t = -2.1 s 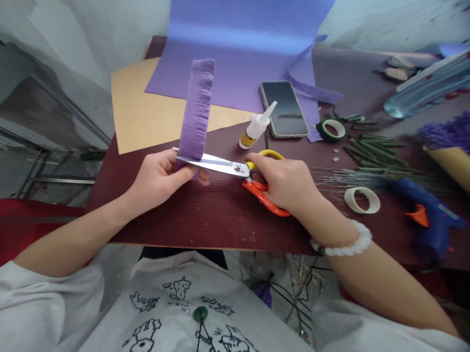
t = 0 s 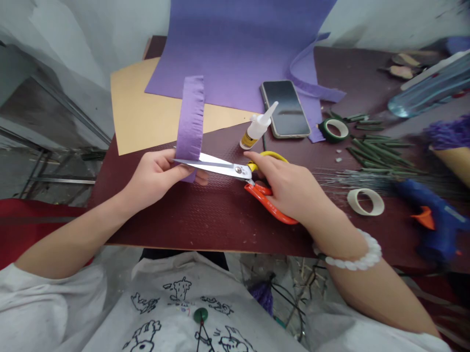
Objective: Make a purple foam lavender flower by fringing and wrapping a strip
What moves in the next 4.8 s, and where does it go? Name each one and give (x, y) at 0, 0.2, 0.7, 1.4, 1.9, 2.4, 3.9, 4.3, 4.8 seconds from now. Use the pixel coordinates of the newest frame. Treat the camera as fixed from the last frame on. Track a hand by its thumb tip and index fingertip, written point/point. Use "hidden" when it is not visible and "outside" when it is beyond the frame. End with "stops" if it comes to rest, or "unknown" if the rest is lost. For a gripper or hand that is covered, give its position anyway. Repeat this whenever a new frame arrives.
fringed purple foam strip: (191, 121) (190, 114) (190, 112) (193, 125) (192, 132) (188, 131) (195, 132) stops

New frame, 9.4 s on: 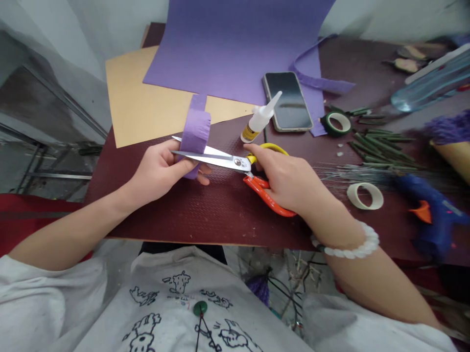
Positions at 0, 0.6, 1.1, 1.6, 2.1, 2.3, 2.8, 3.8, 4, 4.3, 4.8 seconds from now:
left hand: (205, 159)/(203, 159) (206, 157)/(202, 159) (204, 158)/(202, 159) (201, 155)/(200, 157) (201, 157)/(202, 160) (202, 158)/(203, 160) (205, 161)/(204, 163) (196, 158)/(197, 161) (202, 157)/(202, 165) stops

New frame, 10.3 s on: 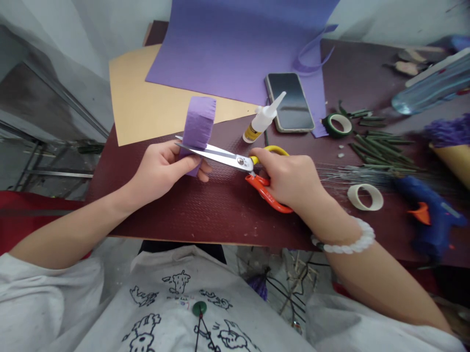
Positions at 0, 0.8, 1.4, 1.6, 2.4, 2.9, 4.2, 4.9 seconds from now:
left hand: (204, 158)/(206, 165) (205, 158)/(205, 162) (205, 158)/(204, 160) (204, 157)/(204, 162) (205, 155)/(206, 157) (206, 156)/(205, 156) (203, 156)/(201, 160) (200, 155)/(203, 156)
right hand: (251, 172)/(251, 156) (244, 174)/(246, 149) (248, 173)/(248, 158) (249, 174)/(249, 158) (245, 174)/(247, 148) (249, 174)/(248, 156) (248, 175)/(246, 144) (248, 176)/(246, 152)

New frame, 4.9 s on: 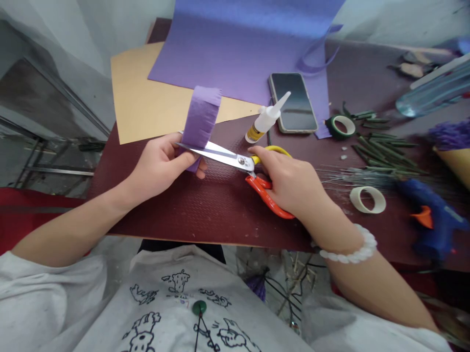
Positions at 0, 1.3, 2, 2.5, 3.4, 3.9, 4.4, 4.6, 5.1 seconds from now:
right hand: (250, 176)/(248, 152) (250, 172)/(251, 156) (250, 175)/(249, 149) (254, 174)/(252, 158) (250, 173)/(250, 138) (251, 175)/(248, 145) (251, 174)/(247, 152) (251, 174)/(249, 156) (251, 175)/(247, 142)

